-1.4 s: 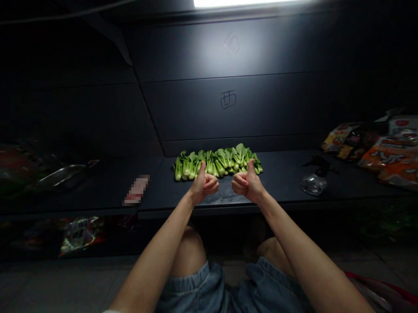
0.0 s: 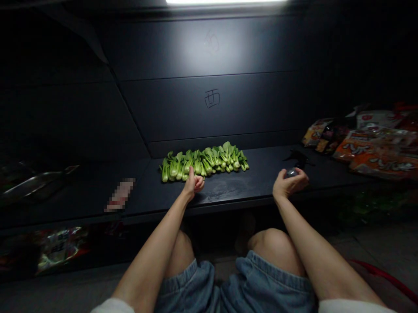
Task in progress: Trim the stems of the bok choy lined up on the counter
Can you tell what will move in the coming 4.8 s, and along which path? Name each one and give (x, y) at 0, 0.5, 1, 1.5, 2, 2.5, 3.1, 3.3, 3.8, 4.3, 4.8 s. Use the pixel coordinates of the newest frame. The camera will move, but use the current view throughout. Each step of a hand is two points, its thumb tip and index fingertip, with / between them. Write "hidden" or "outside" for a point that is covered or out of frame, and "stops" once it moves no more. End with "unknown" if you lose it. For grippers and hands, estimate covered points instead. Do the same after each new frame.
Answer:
clear spray bottle with black nozzle: (295, 170) (288, 171) (267, 172) (255, 175) (235, 175) (223, 176) (211, 175) (209, 175) (202, 177) (192, 178) (191, 179)
left hand: (191, 165)/(196, 185) (190, 165)/(195, 186) (185, 172)/(190, 193) (184, 177)/(188, 197) (183, 177)/(190, 195) (172, 177)/(180, 190) (173, 179)/(171, 172) (178, 177)/(176, 169) (172, 177)/(173, 168) (168, 182)/(169, 174) (169, 182)/(169, 173)
right hand: (284, 171)/(294, 168) (281, 168)/(290, 168) (259, 169)/(269, 156) (252, 164)/(253, 161) (231, 173)/(227, 162) (222, 177)/(219, 169) (213, 177)/(208, 170) (210, 177)/(205, 171) (204, 179)/(200, 173) (196, 179)/(195, 175) (191, 177)/(193, 174)

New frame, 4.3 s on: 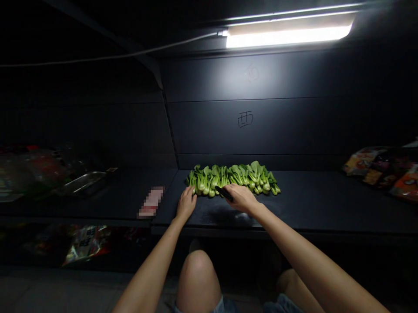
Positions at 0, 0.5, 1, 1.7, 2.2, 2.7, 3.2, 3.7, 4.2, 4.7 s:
clear spray bottle with black nozzle: (232, 198) (232, 200) (232, 201) (247, 202) (256, 203) (263, 203) (262, 201) (256, 201) (249, 201) (253, 201)
left hand: (195, 195)/(195, 187) (196, 195)/(195, 186) (196, 193)/(196, 184) (201, 192)/(199, 181) (209, 191)/(209, 181) (221, 190)/(221, 180) (213, 188)/(218, 182) (209, 186)/(208, 180) stops
right hand: (226, 197)/(224, 193) (221, 194)/(222, 191) (219, 197)/(219, 192) (236, 195)/(236, 192) (244, 195)/(243, 190) (251, 195)/(249, 191) (251, 194)/(249, 188) (245, 193)/(243, 188) (238, 195)/(237, 191) (242, 194)/(240, 189)

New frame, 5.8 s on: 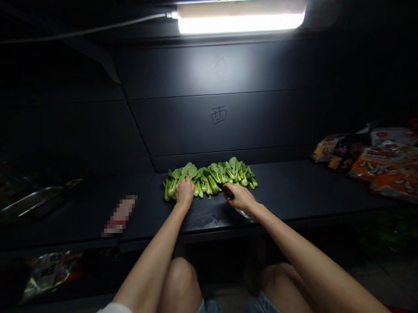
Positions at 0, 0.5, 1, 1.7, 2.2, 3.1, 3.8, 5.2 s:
clear spray bottle with black nozzle: (237, 201) (235, 201) (238, 200) (247, 201) (245, 201) (246, 201) (256, 198) (265, 197)
leafy green bok choy: hidden hidden hidden hidden (214, 175) (214, 175) (214, 174) (221, 166)
left hand: (190, 183)/(189, 178) (197, 190)/(195, 183) (206, 194)/(201, 178) (217, 188)/(214, 177) (210, 188)/(207, 175) (211, 189)/(208, 177) (222, 187)/(221, 178) (220, 170)/(216, 166)
right hand: (226, 195)/(223, 188) (225, 196)/(222, 190) (226, 194)/(225, 188) (235, 194)/(233, 188) (232, 194)/(230, 187) (234, 195)/(233, 188) (244, 191)/(244, 187) (255, 189)/(252, 185)

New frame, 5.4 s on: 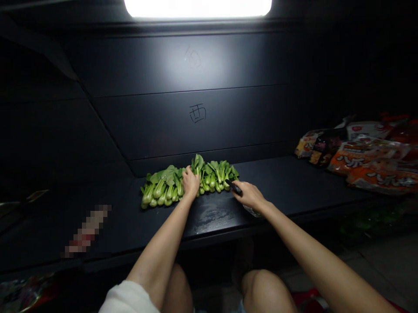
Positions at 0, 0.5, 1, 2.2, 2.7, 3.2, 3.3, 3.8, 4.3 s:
clear spray bottle with black nozzle: (245, 198) (245, 198) (246, 197) (257, 197) (257, 196) (255, 195) (256, 195) (258, 195) (254, 196)
handful of green bok choy: (212, 177) (212, 177) (212, 177) (216, 172) (207, 162) (208, 161) (212, 162) (230, 174) (230, 175)
leafy green bok choy: (197, 170) (200, 173) (199, 170) (200, 179) hidden hidden hidden hidden hidden
left hand: (194, 175)/(190, 167) (207, 179)/(200, 170) (202, 180)/(200, 166) (222, 177)/(217, 173) (209, 172)/(202, 164) (208, 170)/(202, 163) (215, 171)/(207, 163) (231, 185)/(232, 175) (215, 183)/(217, 179)
right hand: (234, 191)/(231, 186) (232, 192)/(231, 188) (236, 190)/(233, 185) (245, 189)/(244, 186) (246, 188)/(246, 186) (244, 187)/(243, 184) (245, 187)/(243, 184) (248, 187)/(246, 184) (244, 189)/(242, 185)

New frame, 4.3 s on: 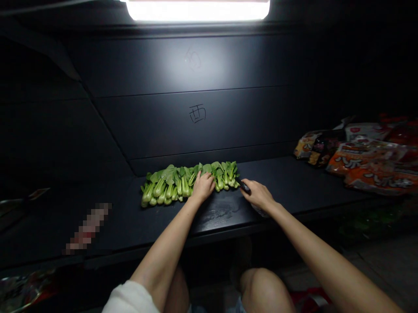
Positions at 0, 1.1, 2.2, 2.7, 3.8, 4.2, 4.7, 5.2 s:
clear spray bottle with black nozzle: (253, 196) (237, 199) (225, 199) (221, 201) (210, 202) (207, 202) (201, 202) (197, 204)
left hand: (214, 182)/(216, 179) (194, 184)/(191, 171) (191, 196)/(189, 181) (188, 196)/(180, 182) (177, 196)/(169, 183) (169, 192)/(160, 184) (163, 194)/(156, 184) (162, 195)/(155, 185)
right hand: (242, 189)/(240, 184) (225, 192)/(225, 188) (214, 194)/(215, 190) (209, 197)/(208, 191) (198, 196)/(199, 191) (195, 197)/(196, 192) (188, 198)/(189, 193) (182, 198)/(186, 194)

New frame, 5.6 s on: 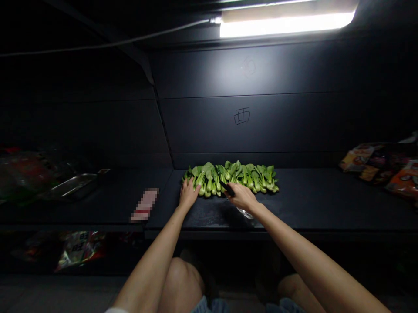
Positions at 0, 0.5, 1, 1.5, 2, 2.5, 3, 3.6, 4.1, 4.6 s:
clear spray bottle with black nozzle: (238, 200) (237, 198) (239, 197) (237, 199) (231, 200) (228, 199) (225, 199) (222, 200) (229, 200) (238, 200)
handful of green bok choy: hidden (192, 177) (192, 177) (193, 178) (190, 179) (192, 177) (182, 179) stops
left hand: (198, 185)/(192, 178) (199, 187)/(198, 179) (199, 185)/(197, 181) (199, 184)/(192, 179) (190, 184)/(191, 183) (193, 186)/(188, 181) (183, 187)/(181, 183) (182, 188)/(181, 181) (187, 186)/(182, 177) (210, 184)/(203, 178)
right hand: (226, 192)/(227, 188) (226, 190)/(226, 186) (227, 190)/(227, 185) (225, 191)/(225, 187) (218, 194)/(218, 188) (215, 193)/(216, 189) (214, 193)/(214, 190) (210, 194)/(212, 192) (217, 194)/(219, 191) (227, 194)/(227, 190)

